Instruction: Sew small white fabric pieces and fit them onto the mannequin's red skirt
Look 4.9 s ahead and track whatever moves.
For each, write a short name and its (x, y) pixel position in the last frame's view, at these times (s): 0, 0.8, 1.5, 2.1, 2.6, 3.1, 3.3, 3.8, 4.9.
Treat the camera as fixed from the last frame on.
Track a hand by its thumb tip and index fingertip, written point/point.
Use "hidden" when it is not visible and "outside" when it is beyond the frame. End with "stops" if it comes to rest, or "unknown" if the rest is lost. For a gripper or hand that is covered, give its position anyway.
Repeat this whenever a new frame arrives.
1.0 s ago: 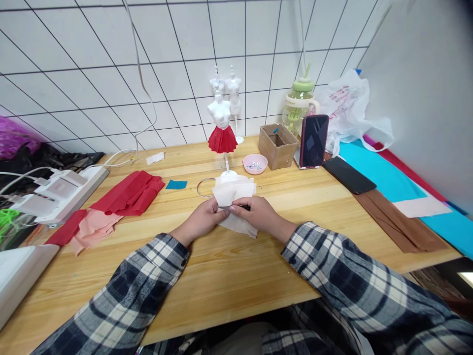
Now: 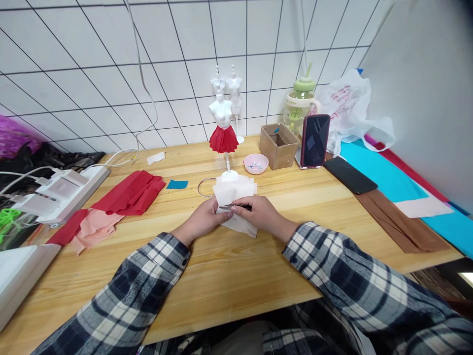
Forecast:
black thread snips: (240, 206) (240, 204) (256, 185) (250, 200) (248, 198) (248, 198) (248, 197) (256, 175) hidden
white fabric strip: (234, 190) (234, 188) (233, 186) (233, 186) (233, 186) (233, 198) (232, 196) (220, 193) (211, 184)
larger white fabric scrap: (241, 225) (241, 223) (233, 219) (237, 201) (238, 213) (166, 180) (174, 183) (164, 192) (164, 192)
left hand: (235, 213)/(238, 197) (236, 214)/(238, 199) (228, 210)/(230, 202) (228, 208)/(232, 192) (227, 214)/(233, 212) (160, 191)/(158, 179) (177, 188)/(178, 176) (220, 197)/(220, 195) (220, 200)/(215, 184)
right hand: (231, 208)/(228, 206) (232, 206)/(230, 208) (253, 190)/(252, 181) (257, 206)/(247, 204) (250, 203)/(243, 195) (253, 200)/(250, 192) (250, 199)/(251, 195) (242, 184)/(238, 177) unknown

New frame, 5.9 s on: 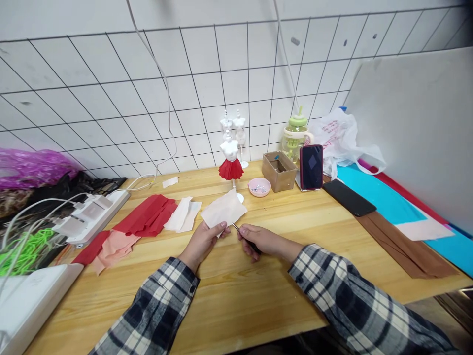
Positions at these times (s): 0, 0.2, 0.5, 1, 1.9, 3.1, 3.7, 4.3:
white fabric strip: (224, 210) (223, 211) (223, 211) (225, 212) (225, 213) (229, 214) (231, 213) (236, 212)

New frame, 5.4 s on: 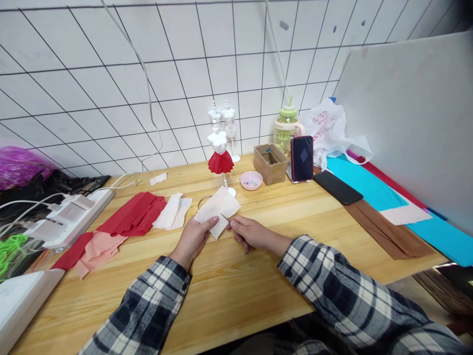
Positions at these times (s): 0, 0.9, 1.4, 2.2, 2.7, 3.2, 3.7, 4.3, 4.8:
white fabric strip: (220, 206) (225, 208) (225, 208) (225, 208) (228, 209) (230, 208) (228, 211) (232, 210) (232, 210)
left hand: (219, 217)/(219, 209) (222, 220)/(223, 210) (222, 220)/(222, 208) (216, 212)/(219, 210) (220, 216)/(222, 214) (221, 217)/(223, 215) (219, 215)/(219, 216) (222, 218)/(224, 218) (218, 214)/(219, 218)
right hand: (230, 223)/(228, 230) (228, 223)/(230, 231) (229, 224)/(230, 231) (229, 226)/(231, 233) (229, 225)/(233, 233) stops

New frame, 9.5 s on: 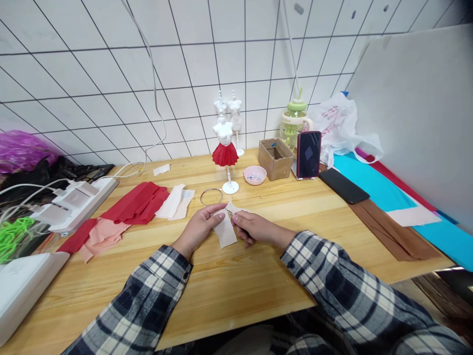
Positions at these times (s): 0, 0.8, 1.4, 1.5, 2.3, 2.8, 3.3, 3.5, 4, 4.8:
black thread snips: (232, 216) (252, 200) (255, 198) stops
white fabric strip: (235, 208) (239, 215) (234, 214) (234, 213) (233, 215) (234, 216) (236, 213) (236, 212) (236, 218) (235, 217)
small white fabric scrap: (225, 230) (193, 215) (197, 210) stops
left hand: (226, 215)/(229, 206) (192, 200)/(190, 192) (233, 226)/(240, 223) (231, 226)/(237, 223) (226, 222)/(228, 224) (228, 220)/(228, 222) (233, 239)/(243, 226) (239, 238)/(244, 224) (233, 229)/(234, 224) (230, 224)/(229, 226)
right hand: (229, 217)/(234, 226) (245, 208)/(250, 209) (242, 224)/(242, 222) (241, 225)/(242, 222) (244, 221)/(243, 223) (243, 221)/(245, 222) (242, 221)/(245, 223) (244, 219)/(245, 222) (248, 225)/(246, 224) (244, 228)/(246, 225)

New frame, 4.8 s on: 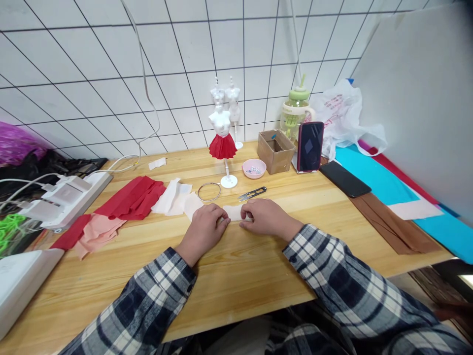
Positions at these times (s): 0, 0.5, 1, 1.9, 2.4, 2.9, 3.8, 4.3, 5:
right hand: (242, 223)/(245, 220) (246, 219)/(248, 220) (245, 218)/(252, 221) (248, 219)/(252, 221) (249, 216)/(252, 219) (256, 212)/(260, 208) (249, 216)/(257, 209) (243, 215)/(242, 214) (246, 219)/(239, 214)

